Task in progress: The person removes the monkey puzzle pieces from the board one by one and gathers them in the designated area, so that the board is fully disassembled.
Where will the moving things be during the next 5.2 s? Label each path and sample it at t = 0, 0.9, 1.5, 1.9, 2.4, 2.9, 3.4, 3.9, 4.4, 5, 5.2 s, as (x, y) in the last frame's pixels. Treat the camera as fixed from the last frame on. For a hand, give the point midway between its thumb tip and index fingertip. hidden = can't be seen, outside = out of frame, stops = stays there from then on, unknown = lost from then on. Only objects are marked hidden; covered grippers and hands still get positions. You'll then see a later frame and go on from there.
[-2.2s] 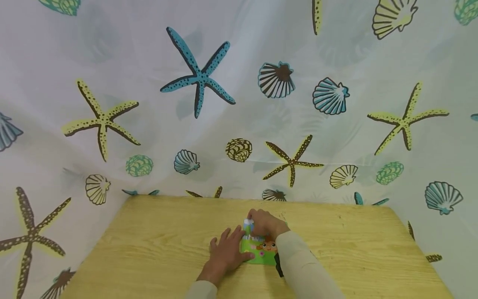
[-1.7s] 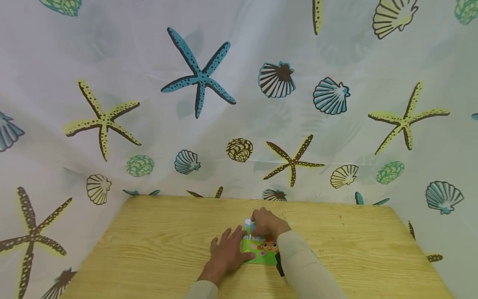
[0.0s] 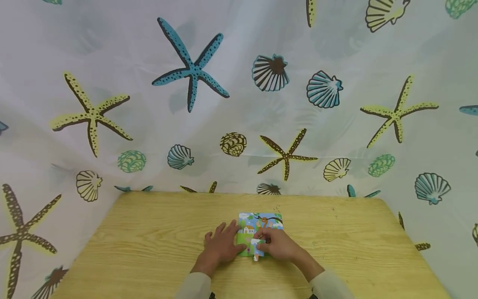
puzzle piece with cloud and tree: (257, 248) (262, 271) stops
puzzle piece with branch and monkey tail: (261, 220) (261, 220) (261, 220) (261, 220) (261, 220) (258, 219) (259, 219) (260, 219) (263, 216) (275, 243) (279, 262)
left hand: (231, 226) (231, 225) (231, 226) (231, 226) (231, 227) (231, 226) (231, 226) (239, 232) (244, 232) stops
right hand: (241, 233) (246, 235) (240, 215) (240, 214) (241, 214) (243, 211) (243, 213) (243, 213) (248, 211) (257, 232) (261, 247)

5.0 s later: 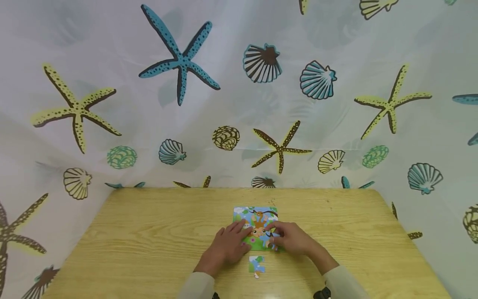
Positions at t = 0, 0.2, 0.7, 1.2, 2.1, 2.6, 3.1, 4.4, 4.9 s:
puzzle piece with branch and monkey tail: (270, 237) (274, 256) (275, 266) stops
puzzle piece with branch and leaves: (270, 213) (270, 213) (270, 213) (270, 213) (270, 213) (264, 214) (267, 213) (299, 262) (300, 264)
right hand: (252, 227) (255, 242) (259, 250) (251, 215) (248, 215) (248, 215) (249, 206) (278, 248) (275, 242)

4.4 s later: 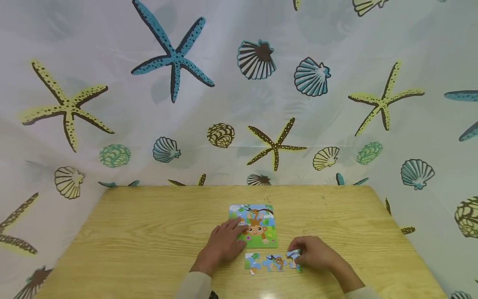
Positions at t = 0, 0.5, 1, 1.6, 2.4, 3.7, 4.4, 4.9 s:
puzzle piece with little house: hidden (239, 223) (239, 223) (239, 223) (239, 221) (252, 280) (253, 285) (253, 285)
left hand: (234, 223) (232, 218) (224, 219) stops
right hand: (274, 245) (270, 239) (241, 220) (228, 217) (230, 214) (239, 263) (239, 263) (244, 217)

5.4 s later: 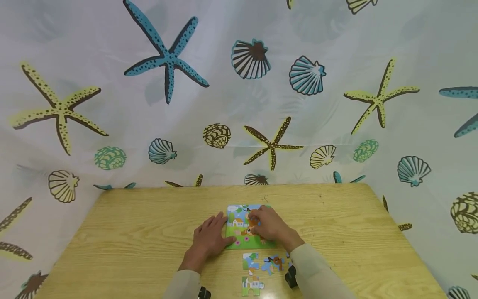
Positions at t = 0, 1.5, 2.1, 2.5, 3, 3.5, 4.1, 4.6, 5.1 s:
puzzle piece with monkey face: (252, 227) (251, 226) (251, 225) (254, 227) (266, 239) (279, 286) (283, 289) stops
right hand: (237, 216) (237, 215) (236, 214) (239, 209) (250, 218) (257, 258) (256, 243) (244, 217) (243, 218)

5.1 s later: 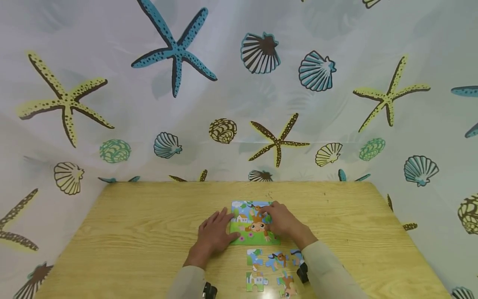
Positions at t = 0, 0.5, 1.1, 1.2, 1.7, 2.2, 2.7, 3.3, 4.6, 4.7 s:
puzzle piece with green bush: hidden hidden (268, 222) (269, 221) (285, 238) (302, 269) (308, 275) (307, 278) hidden hidden
right hand: (247, 214) (249, 214) (248, 213) (248, 212) (265, 226) (281, 257) (286, 263) (251, 232) (228, 223) (228, 222)

